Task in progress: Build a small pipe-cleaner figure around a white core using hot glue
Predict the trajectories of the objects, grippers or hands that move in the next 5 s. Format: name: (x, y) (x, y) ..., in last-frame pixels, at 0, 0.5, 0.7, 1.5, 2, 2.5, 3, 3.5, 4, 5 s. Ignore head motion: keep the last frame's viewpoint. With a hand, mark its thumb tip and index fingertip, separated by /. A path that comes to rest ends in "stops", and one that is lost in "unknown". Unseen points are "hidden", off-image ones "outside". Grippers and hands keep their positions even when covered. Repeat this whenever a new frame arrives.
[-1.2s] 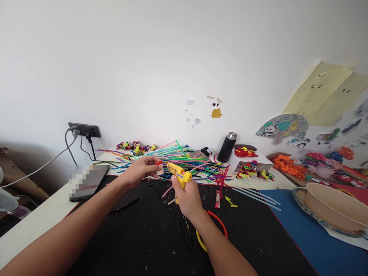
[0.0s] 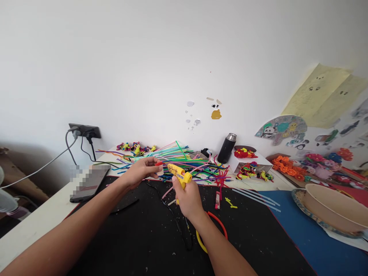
right hand: (174, 177)/(175, 189) (174, 177)/(176, 189) (174, 176)/(176, 190) (175, 176)/(176, 189) (176, 175)/(177, 187) (177, 172)/(175, 181) (175, 174)/(176, 187) (175, 175)/(177, 190) stops

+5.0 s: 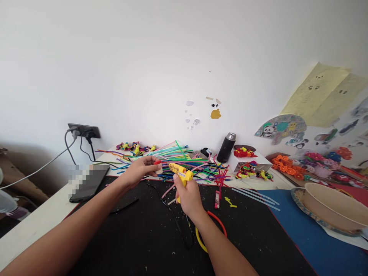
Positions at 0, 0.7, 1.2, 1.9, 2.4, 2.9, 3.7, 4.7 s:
yellow hot glue gun: (182, 172) (181, 173) (181, 173) (161, 192) (151, 207) (140, 221) stops
small white core with red pipe cleaner: (159, 166) (159, 167) (159, 166) (156, 161) (159, 165) (161, 168) (168, 178) (169, 179)
left hand: (164, 166)/(158, 165) (165, 167)/(159, 165) (165, 167)/(158, 166) (160, 161)/(156, 159) (163, 166)/(159, 164) (166, 169)/(162, 167) (172, 177)/(170, 175) (173, 178)/(171, 176)
right hand: (174, 174)/(176, 190) (173, 174)/(177, 191) (174, 175)/(176, 191) (155, 197)/(160, 195) (143, 219)/(156, 212) (161, 189)/(161, 192) (177, 171)/(172, 181) (175, 173)/(173, 184)

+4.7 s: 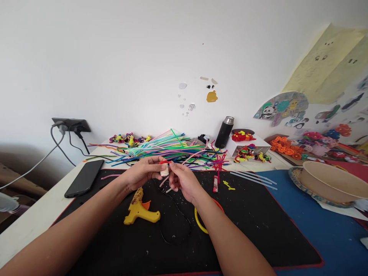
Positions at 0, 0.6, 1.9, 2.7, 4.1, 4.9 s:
small white core with red pipe cleaner: (164, 168) (164, 168) (163, 167) (164, 168) (167, 166) (171, 164)
left hand: (168, 166)/(167, 165) (168, 167)/(166, 166) (167, 167)/(165, 164) (168, 168)/(166, 165) (174, 170)/(167, 164) (171, 167)/(175, 162)

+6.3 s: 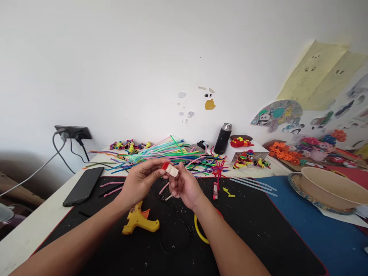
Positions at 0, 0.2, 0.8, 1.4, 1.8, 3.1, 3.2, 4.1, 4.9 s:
left hand: (168, 171)/(170, 163) (168, 168)/(168, 161) (169, 168)/(167, 163) (170, 170)/(167, 165) (170, 171)/(167, 166) (170, 172)/(168, 169) (170, 172)/(168, 169) (171, 172)/(169, 171) (173, 173)/(170, 172)
right hand: (181, 161)/(170, 173) (180, 162)/(171, 173) (175, 165)/(173, 173) stops

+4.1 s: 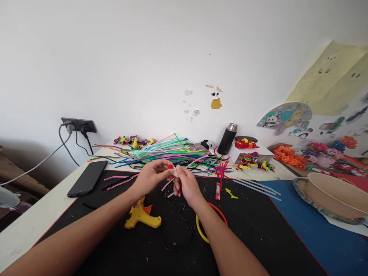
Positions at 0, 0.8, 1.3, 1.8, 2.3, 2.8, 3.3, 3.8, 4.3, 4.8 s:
left hand: (175, 170)/(173, 168) (177, 171)/(174, 170) (177, 172)/(174, 170) (178, 173)/(174, 171) (179, 173)/(175, 171) (180, 175)/(175, 172) (181, 176)/(176, 173) (178, 169)/(176, 172) (177, 172)/(174, 175) (175, 167)/(174, 171)

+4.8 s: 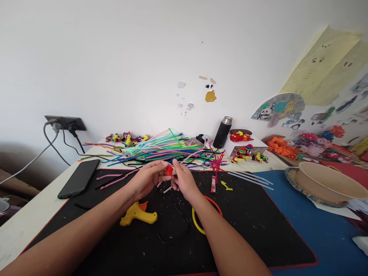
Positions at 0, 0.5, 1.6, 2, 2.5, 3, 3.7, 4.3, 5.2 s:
left hand: (169, 163)/(169, 166) (172, 168)/(169, 171) (174, 173)/(173, 168) (175, 174)/(172, 170) (175, 174)/(173, 171) (176, 174)/(173, 170) (171, 168)/(172, 164) (169, 164)/(171, 159) (168, 163)/(169, 157)

